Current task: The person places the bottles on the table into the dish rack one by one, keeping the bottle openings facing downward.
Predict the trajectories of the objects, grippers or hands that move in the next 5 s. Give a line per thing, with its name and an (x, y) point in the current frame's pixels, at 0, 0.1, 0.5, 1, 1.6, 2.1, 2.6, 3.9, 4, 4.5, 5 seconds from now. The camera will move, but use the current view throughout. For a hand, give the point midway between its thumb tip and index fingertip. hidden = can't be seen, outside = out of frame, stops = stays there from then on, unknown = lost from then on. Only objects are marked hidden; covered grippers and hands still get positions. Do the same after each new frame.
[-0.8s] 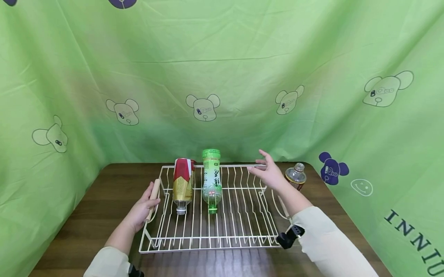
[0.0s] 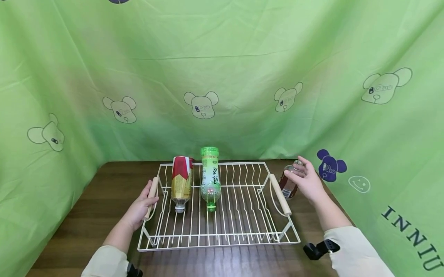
clear bottle with brown label: (290, 180) (290, 180) (290, 180) (291, 180) (291, 180) (292, 180) (293, 179) (289, 165) (287, 164) (272, 162) (257, 170)
right hand: (305, 163) (308, 164) (315, 170) (311, 175) (308, 176) (307, 176) (310, 174) (305, 158) (302, 157) (285, 156) (267, 163)

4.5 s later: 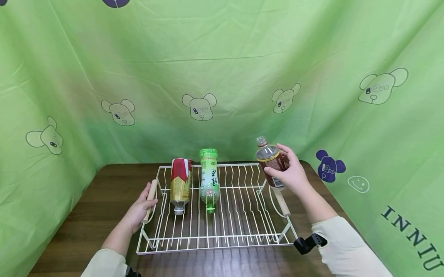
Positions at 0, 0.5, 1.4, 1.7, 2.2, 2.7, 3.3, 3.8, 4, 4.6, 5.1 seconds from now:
clear bottle with brown label: (271, 163) (256, 171) (234, 185) (228, 190) (223, 194) (222, 195) (217, 195) (208, 184) (206, 180) (204, 173) (211, 176)
left hand: (165, 192) (166, 192) (205, 178) (219, 183) (224, 188) (225, 194) (220, 191) (206, 185) (203, 182) (200, 179) (210, 188)
right hand: (284, 157) (266, 164) (240, 181) (234, 186) (229, 192) (228, 193) (232, 186) (244, 176) (244, 176) (240, 177) (241, 171)

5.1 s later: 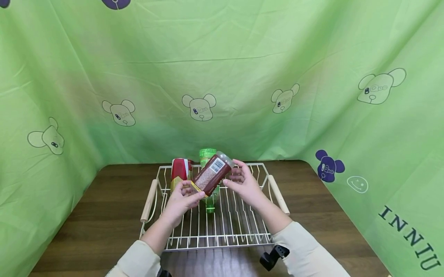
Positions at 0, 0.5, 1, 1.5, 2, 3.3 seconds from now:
clear bottle with brown label: (210, 176) (215, 179) (217, 179) (227, 174) (236, 174) (238, 183)
left hand: (210, 188) (218, 193) (221, 194) (209, 188) (172, 180) (164, 191)
right hand: (240, 170) (238, 168) (238, 167) (247, 161) (254, 160) (252, 168)

